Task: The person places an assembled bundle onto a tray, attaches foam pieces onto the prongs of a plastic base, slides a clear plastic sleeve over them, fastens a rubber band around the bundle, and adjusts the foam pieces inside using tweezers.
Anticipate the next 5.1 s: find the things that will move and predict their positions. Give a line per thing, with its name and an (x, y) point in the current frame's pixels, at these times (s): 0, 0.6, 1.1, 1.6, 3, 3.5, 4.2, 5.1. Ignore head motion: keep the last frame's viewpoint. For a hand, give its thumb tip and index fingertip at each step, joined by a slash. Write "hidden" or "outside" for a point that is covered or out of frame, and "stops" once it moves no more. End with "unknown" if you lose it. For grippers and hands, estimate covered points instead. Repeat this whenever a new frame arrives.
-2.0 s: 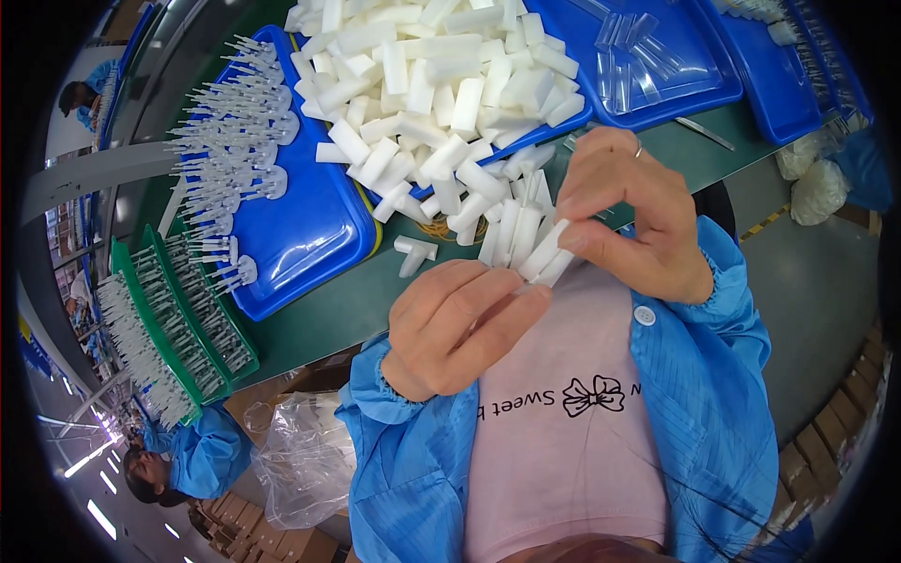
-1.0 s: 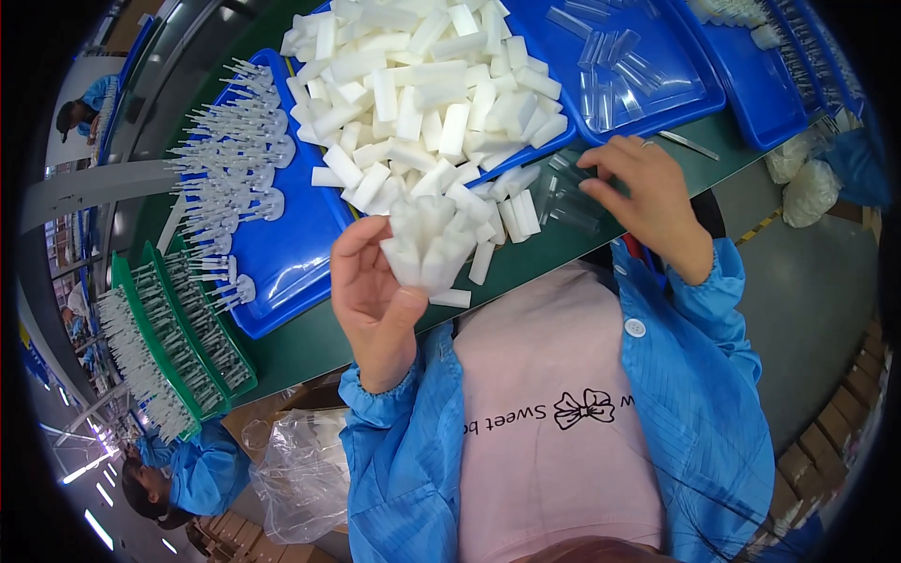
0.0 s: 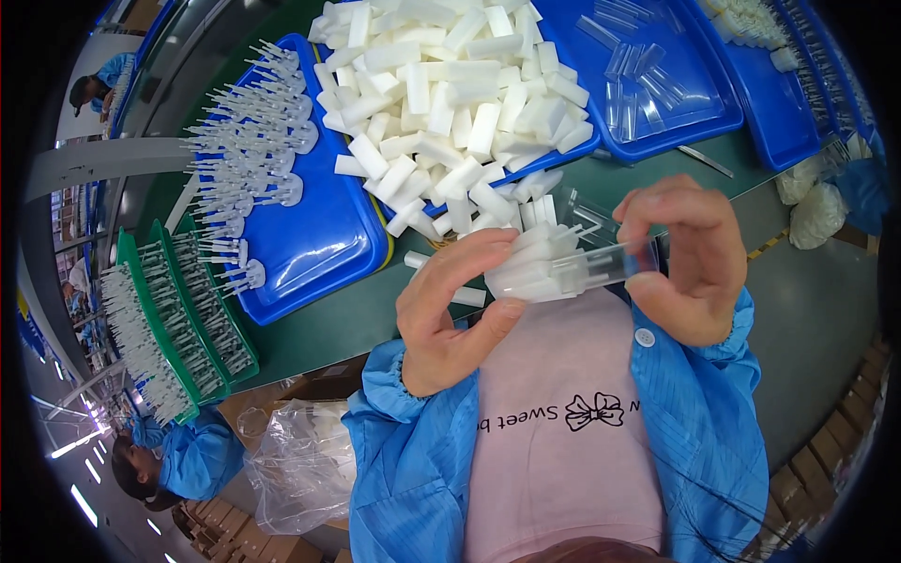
pronged plastic base with white foam pieces: (532, 267) (532, 271) (525, 260) (527, 240) (530, 234) (541, 253) (444, 209) (525, 235)
clear plastic sleeve: (602, 266) (585, 264) (583, 262) (573, 240) (596, 225) (566, 255) hidden hidden
clear plastic sleeve: hidden hidden hidden hidden hidden hidden (589, 214) (657, 186)
left hand: (520, 303)/(499, 248) (509, 296)/(508, 254) (510, 290)/(495, 232) (515, 274)/(496, 221) (509, 269)/(479, 212) (519, 295)/(499, 240) (404, 245)/(399, 192) (497, 282)/(468, 224)
right hand: (626, 286)/(640, 209) (612, 287)/(627, 242) (605, 283)/(619, 237) (611, 255)/(618, 209) (631, 225)/(630, 192) (591, 277)/(601, 255) (600, 215)/(602, 199) (693, 178)/(673, 164)

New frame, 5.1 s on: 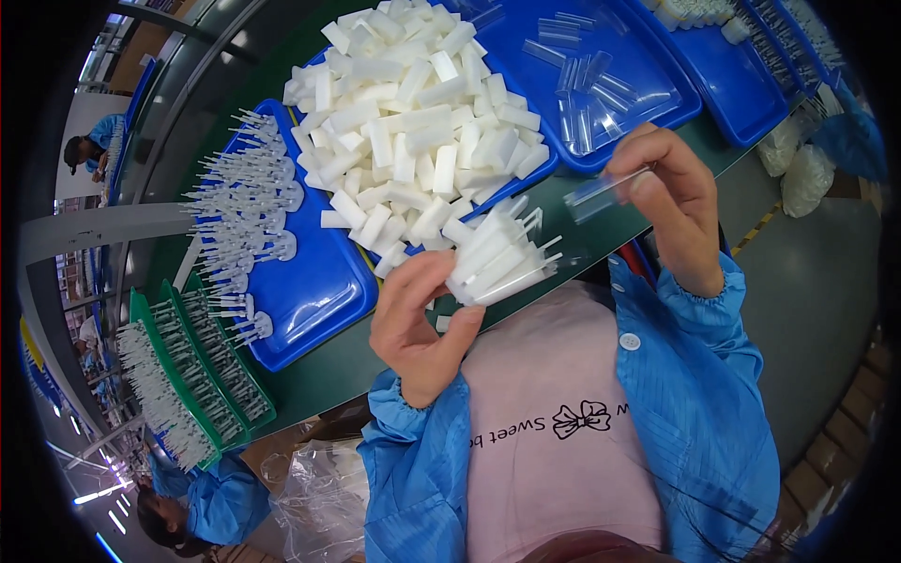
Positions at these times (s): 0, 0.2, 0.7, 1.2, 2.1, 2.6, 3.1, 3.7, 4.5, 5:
pronged plastic base with white foam pieces: (493, 262) (504, 266) (513, 262) (516, 272) (500, 242) (506, 252) (521, 270) (473, 248) (507, 261) (515, 265)
clear plastic sleeve: (602, 194) (583, 196) (570, 224) (583, 261) (563, 227) (547, 243) (533, 270) hidden hidden hidden
clear plastic sleeve: hidden hidden hidden hidden hidden hidden hidden (568, 261) (570, 210) (567, 228)
left hand: (474, 308)/(439, 260) (487, 312)/(459, 272) (493, 309)/(470, 263) (504, 322)/(496, 278) (482, 282)/(440, 228) (493, 294)/(454, 245) (516, 316)/(481, 265) (459, 294)/(419, 251) (499, 306)/(466, 279) (506, 307)/(480, 264)
right hand: (636, 179)/(617, 170) (611, 184)/(594, 170) (584, 221)/(584, 190) (603, 267)/(613, 216) (586, 229)/(576, 191) (580, 237)/(583, 213) (561, 275)/(557, 251) (587, 270)/(582, 244) (593, 184)/(578, 174) (584, 210)/(572, 183)

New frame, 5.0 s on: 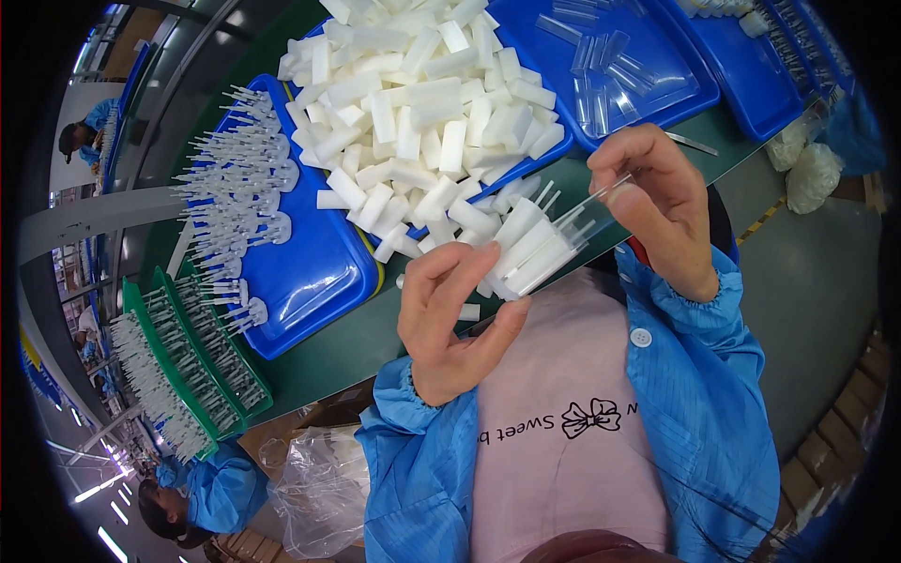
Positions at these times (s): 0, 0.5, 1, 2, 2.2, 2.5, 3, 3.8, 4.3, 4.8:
pronged plastic base with white foam pieces: (528, 252) (542, 261) (538, 256) (510, 217) (509, 235) (510, 258) (520, 275) (467, 240) (468, 243) (518, 247)
clear plastic sleeve: (588, 215) (584, 230) (569, 244) (561, 198) (565, 213) (573, 248) (575, 276) hidden hidden hidden
clear plastic sleeve: hidden hidden hidden hidden hidden hidden hidden (548, 206) (557, 228) (591, 180)
left hand: (516, 297)/(492, 251) (524, 307)/(523, 260) (522, 304)/(527, 255) (501, 265)/(468, 219) (500, 283)/(459, 228) (499, 312)/(454, 240) (502, 338)/(468, 265) (438, 286)/(406, 225) (437, 289)/(406, 225) (501, 294)/(462, 239)
right hand: (608, 197)/(595, 167) (601, 207)/(599, 186) (591, 215)/(589, 196) (590, 192)/(579, 163) (592, 206)/(590, 179) (603, 250)/(611, 218) (609, 284)/(623, 255) (580, 217)/(566, 203) (583, 250)/(562, 223) (617, 185)/(603, 136)

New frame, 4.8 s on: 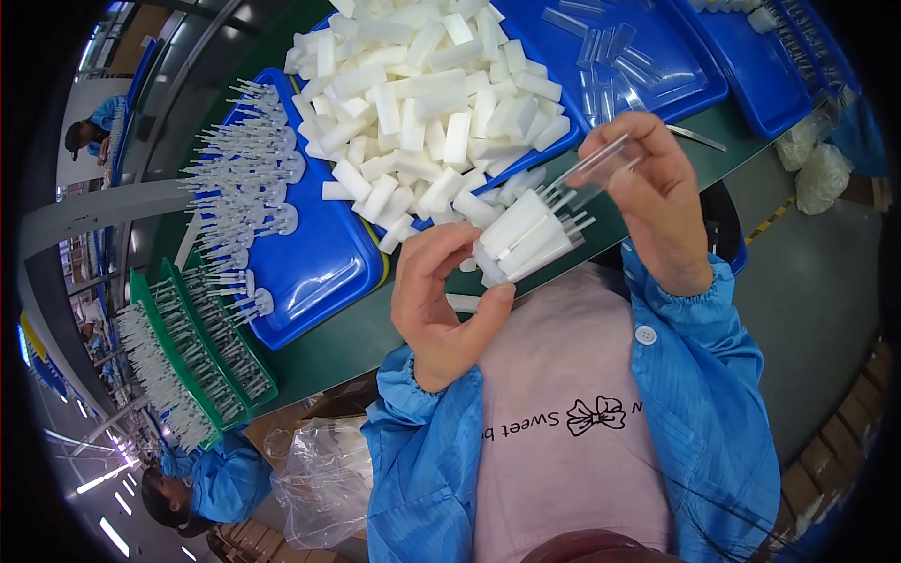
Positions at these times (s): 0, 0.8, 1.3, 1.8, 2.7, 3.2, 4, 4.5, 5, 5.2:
pronged plastic base with white foam pieces: (521, 239) (533, 243) (535, 248) (528, 222) (530, 248) (479, 236) (471, 237) (507, 246) (509, 243) (517, 241)
clear plastic sleeve: (594, 172) (588, 197) (580, 221) (583, 210) (553, 252) hidden hidden hidden hidden hidden
clear plastic sleeve: hidden hidden hidden hidden hidden hidden (592, 184) (654, 138) (624, 190) (603, 189)
left hand: (504, 286)/(464, 231) (516, 293)/(510, 241) (518, 297)/(522, 249) (515, 277)/(484, 225) (506, 290)/(457, 211) (450, 287)/(393, 213) (443, 292)/(392, 221) (485, 297)/(435, 237) (491, 295)/(448, 247) (497, 294)/(457, 244)
right hand: (621, 177)/(607, 128) (601, 219)/(598, 156) (603, 241)/(599, 171) (614, 208)/(616, 178) (587, 266)/(586, 244) (613, 185)/(594, 150) (612, 197)/(613, 171) (701, 131)/(660, 123) (654, 162)/(624, 138) (641, 161)/(626, 130)

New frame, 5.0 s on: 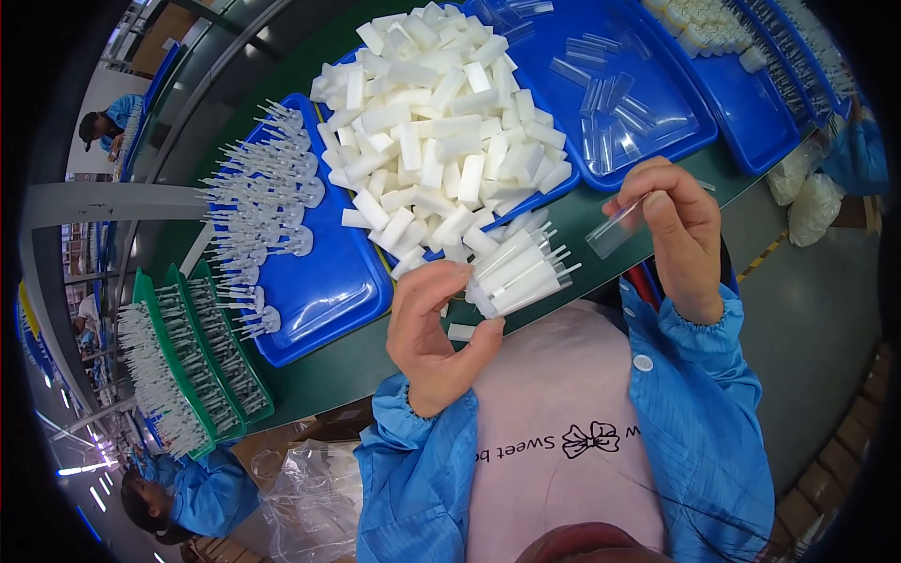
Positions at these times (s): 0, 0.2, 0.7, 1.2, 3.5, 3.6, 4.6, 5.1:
pronged plastic base with white foam pieces: (515, 274) (522, 272) (525, 277) (531, 279) (565, 255) (565, 258) (431, 294) (367, 303)
clear plastic sleeve: (618, 227) (600, 226) (591, 252) (586, 251) (584, 214) (581, 222) hidden hidden
left hand: (497, 322)/(461, 275) (502, 321)/(469, 273) (505, 324)/(479, 270) (511, 329)/(497, 270) (535, 272)/(547, 230) (534, 273)/(547, 231) (407, 296)/(448, 257) (369, 306)/(370, 228)
right hand: (644, 202)/(619, 181) (633, 201)/(621, 174) (612, 242)/(620, 216) (611, 233)/(619, 218) (564, 314)/(573, 168) (563, 309)/(572, 170) (664, 195)/(661, 181) (532, 293)/(524, 288)

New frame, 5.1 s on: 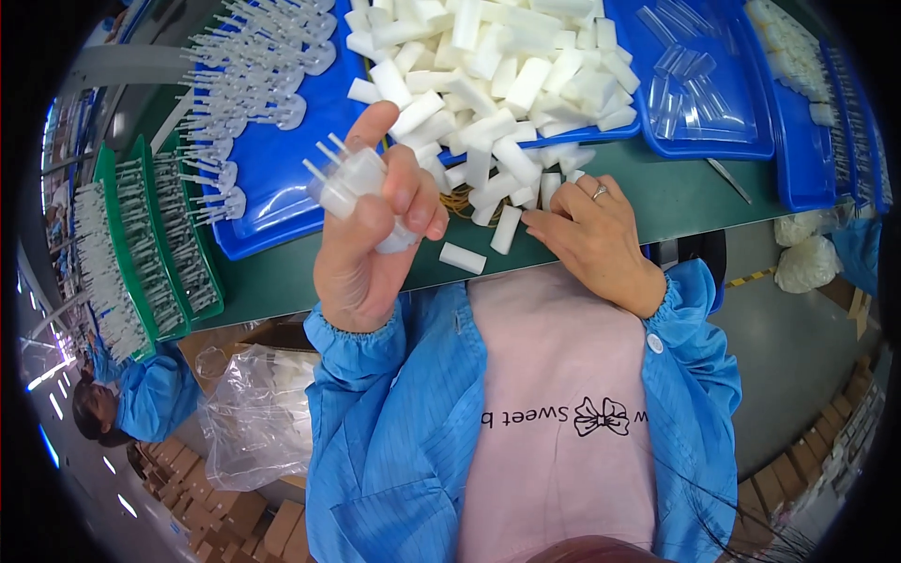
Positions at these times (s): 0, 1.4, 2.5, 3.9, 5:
pronged plastic base with white foam pieces: (363, 197) (528, 191) (540, 203) (584, 231) (568, 236)
yellow rubber band: hidden (572, 171) (536, 259) (600, 232) (561, 246)
left hand: (369, 201)/(390, 102) (582, 224)/(554, 122) (576, 261)/(593, 176) (556, 264)/(544, 181) (590, 283)/(596, 197)
right hand: (547, 234)/(540, 225) (597, 171)/(594, 166) (568, 329)/(541, 310) (614, 265)/(624, 207) (609, 248)/(605, 197)

